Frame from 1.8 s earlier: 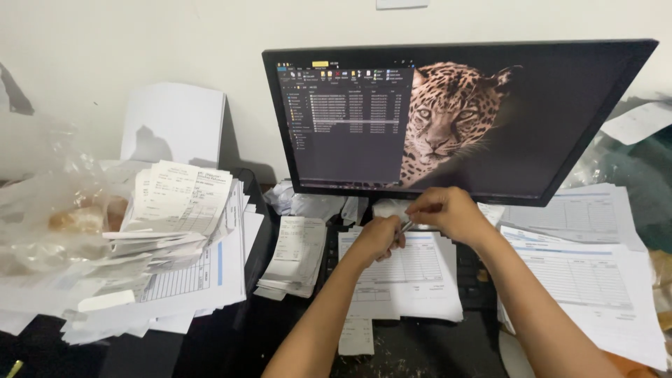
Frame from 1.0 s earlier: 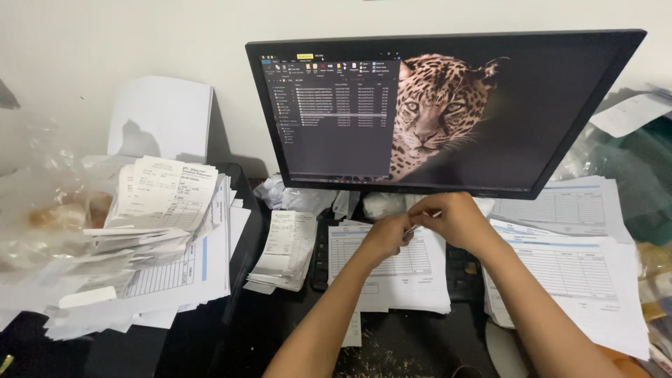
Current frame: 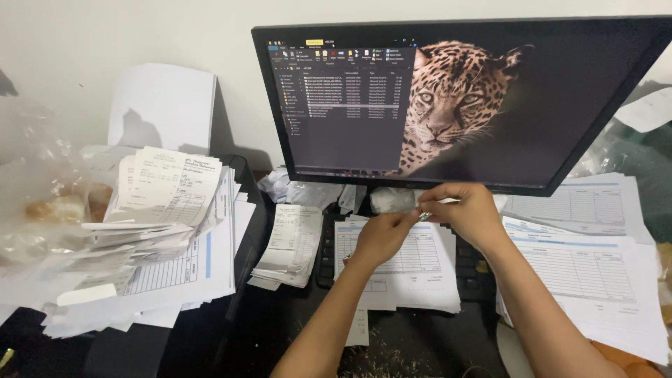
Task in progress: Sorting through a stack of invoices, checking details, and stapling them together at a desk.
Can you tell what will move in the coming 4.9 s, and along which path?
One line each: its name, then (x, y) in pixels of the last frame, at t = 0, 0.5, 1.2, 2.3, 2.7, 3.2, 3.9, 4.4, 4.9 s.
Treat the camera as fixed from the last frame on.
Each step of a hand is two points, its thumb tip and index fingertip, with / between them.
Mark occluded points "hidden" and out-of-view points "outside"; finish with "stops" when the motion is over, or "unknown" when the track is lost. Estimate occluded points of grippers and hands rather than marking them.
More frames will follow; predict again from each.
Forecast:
small metal stapler with red end: (418, 213) (419, 210) (409, 215) (403, 221) (389, 240) (384, 252) (390, 242) stops
left hand: (417, 213)/(412, 232) (418, 206)/(403, 241) (408, 204)/(400, 238) (402, 209)/(402, 238) (397, 218)/(401, 243) (398, 215)/(405, 248) (399, 218)/(400, 250) (397, 227)/(400, 245) (395, 216)/(401, 241)
right hand: (426, 204)/(422, 199) (429, 197)/(425, 193) (422, 201)/(419, 193) (409, 209)/(410, 201) (409, 209)/(410, 201) (407, 213)/(406, 205) (409, 212)/(408, 204) (427, 206)/(430, 201) (415, 232)/(412, 224)

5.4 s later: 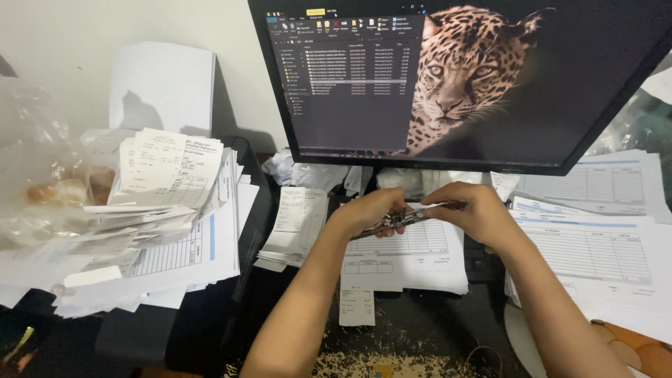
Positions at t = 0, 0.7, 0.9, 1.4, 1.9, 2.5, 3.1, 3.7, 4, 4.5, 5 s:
small metal stapler with red end: (395, 220) (393, 222) (393, 222) (392, 222) (394, 221) (398, 227) (400, 233) (406, 227) (401, 214) (405, 201) (430, 202)
left hand: (400, 200)/(412, 222) (400, 201)/(414, 222) (405, 202)/(410, 223) (402, 198)/(410, 223) (402, 196)/(406, 221) (415, 215)/(412, 231) (407, 240)/(406, 242) (408, 231)/(394, 235) (400, 216)/(396, 211) (397, 190)/(399, 194) (361, 194)/(360, 188)
right hand: (428, 214)/(425, 203) (431, 218)/(426, 209) (430, 219)/(423, 211) (428, 220)/(419, 213) (420, 226)/(413, 219) (420, 226)/(419, 218) (422, 225)/(418, 217) (418, 215)/(410, 212) (412, 222)/(416, 213) (414, 189)/(407, 189) (427, 203)/(419, 205)

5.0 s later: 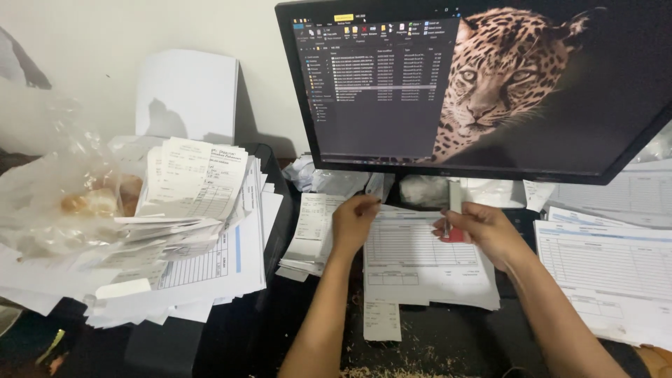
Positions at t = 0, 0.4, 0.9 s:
small metal stapler with red end: (454, 213) (443, 227) (446, 212)
left hand: (381, 204)/(380, 197) (376, 226)/(361, 206) (386, 229)/(384, 224)
right hand: (451, 214)/(441, 216) (439, 224)/(432, 229) (423, 219)/(423, 216)

